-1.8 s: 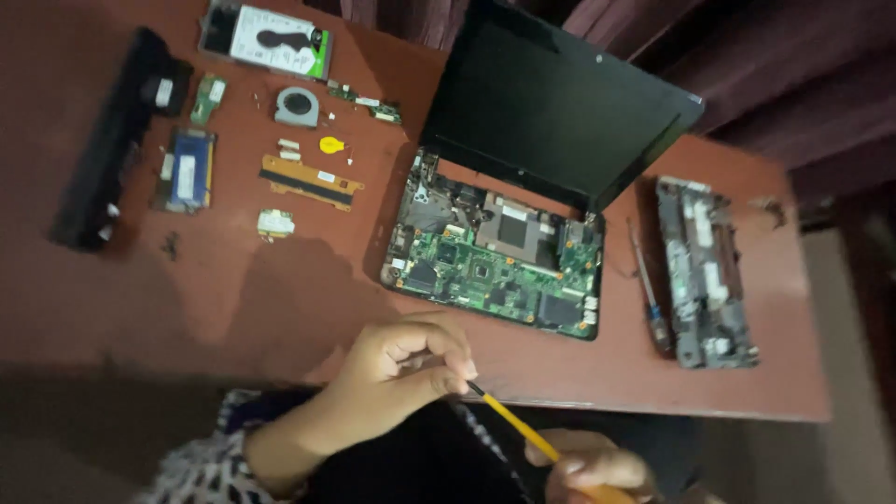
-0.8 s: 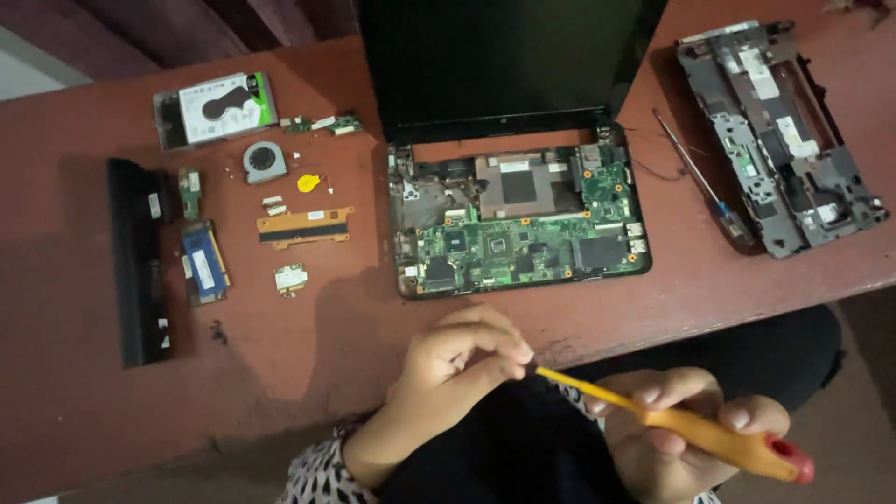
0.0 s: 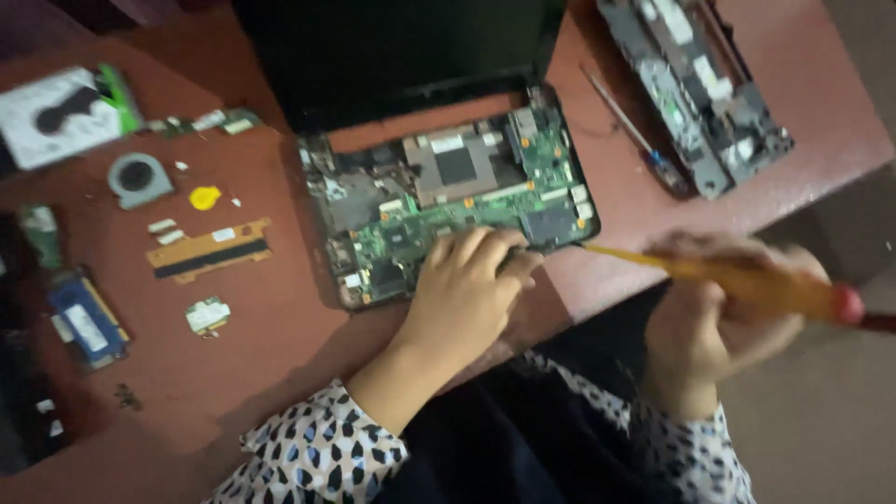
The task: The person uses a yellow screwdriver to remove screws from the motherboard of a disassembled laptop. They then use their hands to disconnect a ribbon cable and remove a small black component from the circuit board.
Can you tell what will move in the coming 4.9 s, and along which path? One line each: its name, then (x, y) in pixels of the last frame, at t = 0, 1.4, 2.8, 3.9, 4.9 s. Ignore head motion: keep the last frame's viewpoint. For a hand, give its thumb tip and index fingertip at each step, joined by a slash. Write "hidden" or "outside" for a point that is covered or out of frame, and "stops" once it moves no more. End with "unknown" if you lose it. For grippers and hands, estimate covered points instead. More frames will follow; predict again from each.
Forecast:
yellow screwdriver with red cap: (728, 277) (621, 230) (615, 223) (618, 211) (611, 226)
left hand: (519, 277)/(534, 260) (503, 267)/(517, 257) (508, 269)/(521, 259) (499, 273)/(512, 264) (502, 270)/(512, 262)
right hand: (704, 275)/(775, 257) (586, 239)/(627, 203) (581, 236)/(582, 223) (588, 229)/(573, 220) (570, 238)/(574, 228)

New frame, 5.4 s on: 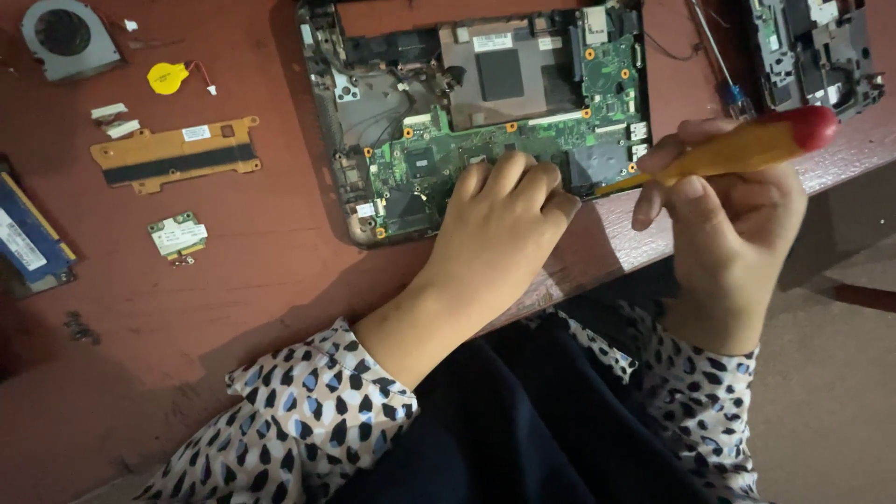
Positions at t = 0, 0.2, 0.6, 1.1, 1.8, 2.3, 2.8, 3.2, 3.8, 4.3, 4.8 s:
yellow screwdriver with red cap: (721, 154) (729, 167) (737, 181) (717, 172) (713, 184) (713, 177) (719, 187) (734, 184) (729, 191) (724, 186) (738, 181)
right hand: (668, 164)/(675, 137) (666, 183)/(696, 147) (655, 168)/(710, 150) (647, 183)/(702, 145) (643, 186)/(677, 163) (630, 178)/(715, 145) (628, 190)/(708, 158) (640, 174)/(711, 160) (636, 175)/(692, 168) (661, 190)/(695, 156) (646, 159)/(701, 164)

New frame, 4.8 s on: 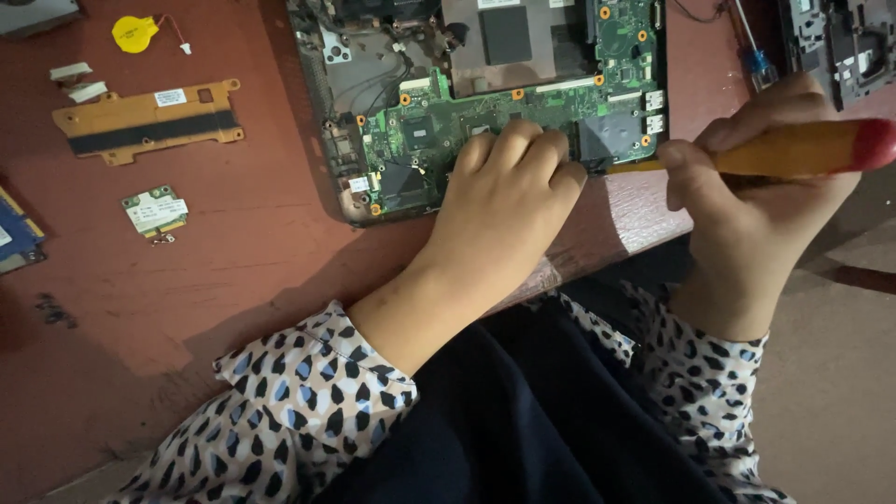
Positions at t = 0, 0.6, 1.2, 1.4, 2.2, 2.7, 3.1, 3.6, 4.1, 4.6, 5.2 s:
yellow screwdriver with red cap: (767, 154) (770, 157) (768, 152) (762, 147) (749, 145) (744, 150) (749, 156) (749, 156) (750, 162) (755, 154) (746, 150)
right hand: (665, 130)/(727, 135) (681, 127)/(740, 130) (680, 128)/(739, 132) (668, 138)/(725, 122) (647, 127)/(757, 99) (654, 148)/(761, 101) (659, 129)/(756, 102) (668, 144)/(763, 110) (677, 150)/(760, 100) (653, 123)/(764, 117) (657, 152)/(783, 82)

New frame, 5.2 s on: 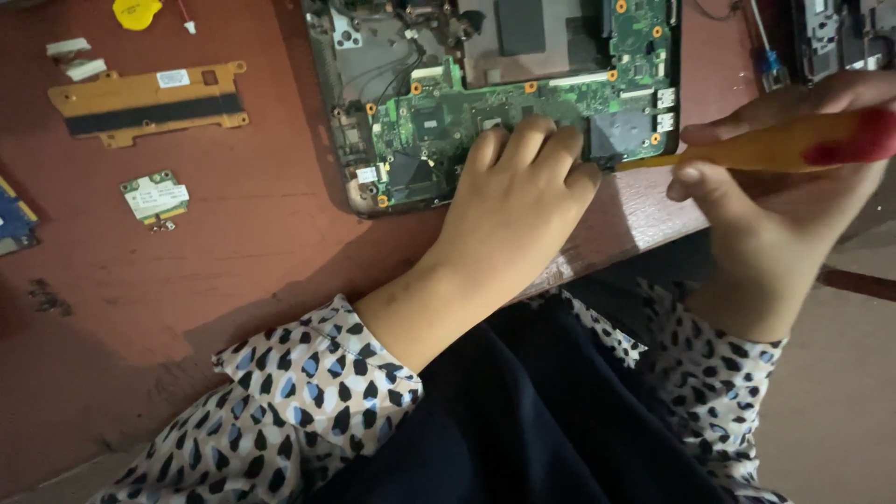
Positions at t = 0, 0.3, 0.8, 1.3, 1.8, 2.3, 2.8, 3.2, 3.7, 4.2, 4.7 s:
yellow screwdriver with red cap: (767, 148) (762, 154) (757, 143) (769, 148) (771, 153) (774, 155) (769, 155) (773, 171) (843, 143) (739, 116) (704, 88)
left hand: (557, 190)/(572, 181) (556, 193)/(566, 183) (557, 187)/(572, 180) (556, 185)/(571, 178) (556, 190)/(571, 184) (555, 193)/(573, 180) (563, 185)/(578, 168) (563, 184)/(579, 166) (561, 166)/(583, 162) (571, 169)/(607, 160) (577, 163)/(611, 158)
right hand: (674, 149)/(810, 80) (660, 122)/(779, 115) (705, 150)/(814, 85) (685, 114)/(841, 61) (695, 156)/(806, 92) (676, 126)/(793, 97) (664, 150)/(787, 112) (672, 136)/(788, 121) (844, 109)/(839, 114) (707, 122)/(768, 113) (688, 134)/(682, 120)

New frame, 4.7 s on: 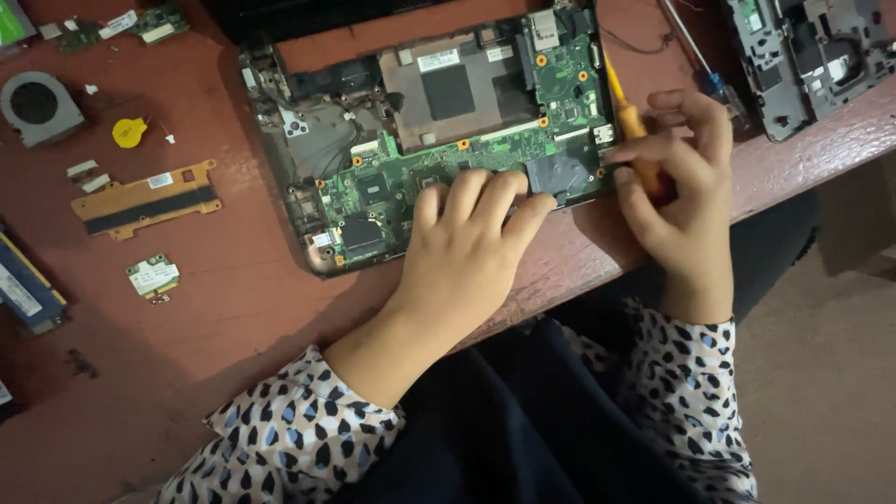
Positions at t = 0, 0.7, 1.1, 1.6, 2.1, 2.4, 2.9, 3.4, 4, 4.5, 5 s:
open black laptop with exposed motherboard: (434, 118) (434, 118) (434, 118) (434, 118) (434, 118) (450, 126) stops
small white ribbon cable piece: (322, 239) (322, 239) (322, 239) (322, 239) (322, 239) (322, 239) (322, 239) (322, 239) (322, 239) (339, 253) (342, 250)
left hand: (510, 208)/(541, 200) (500, 212)/(553, 200) (523, 208)/(543, 199) (468, 274)/(461, 208) (408, 269)/(371, 209) (397, 269)/(354, 220) (358, 244)/(341, 198) (314, 238)/(343, 192) (327, 257)/(314, 265) (323, 253)/(321, 266) (327, 248)/(315, 268)
right hand: (621, 168)/(613, 156) (616, 179)/(577, 183) (611, 183)/(571, 189) (625, 192)/(612, 143) (616, 177)/(607, 148) (628, 182)/(613, 137) (638, 184)/(614, 147) (637, 179)/(612, 143) stops

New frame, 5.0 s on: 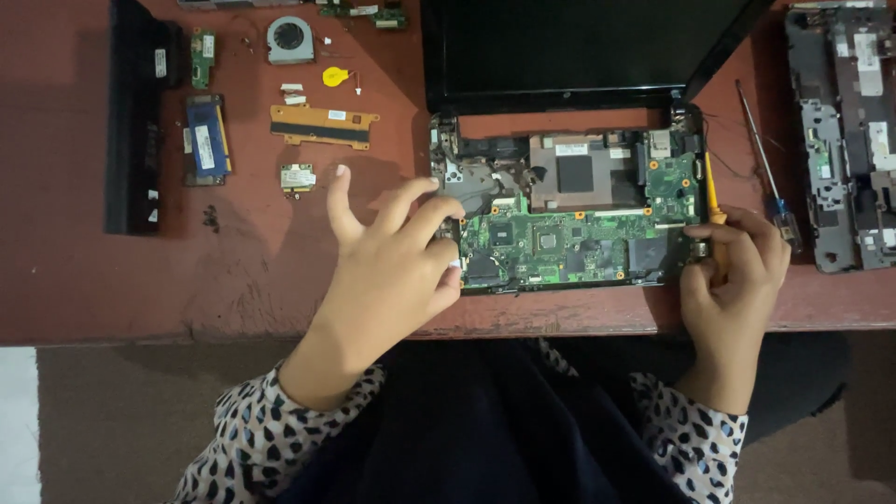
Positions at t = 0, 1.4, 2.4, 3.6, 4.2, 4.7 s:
small green circuit board: (202, 59) (202, 59) (202, 59) (205, 17) (436, 216) (446, 249)
small white ribbon cable piece: (455, 263) (381, 240) (381, 240) (381, 240) hidden hidden
left hand: (452, 257)/(437, 271) (464, 300)/(465, 268) (219, 77)/(190, 29) (214, 36)/(195, 22) (441, 219)/(449, 206) (460, 251)/(458, 212)

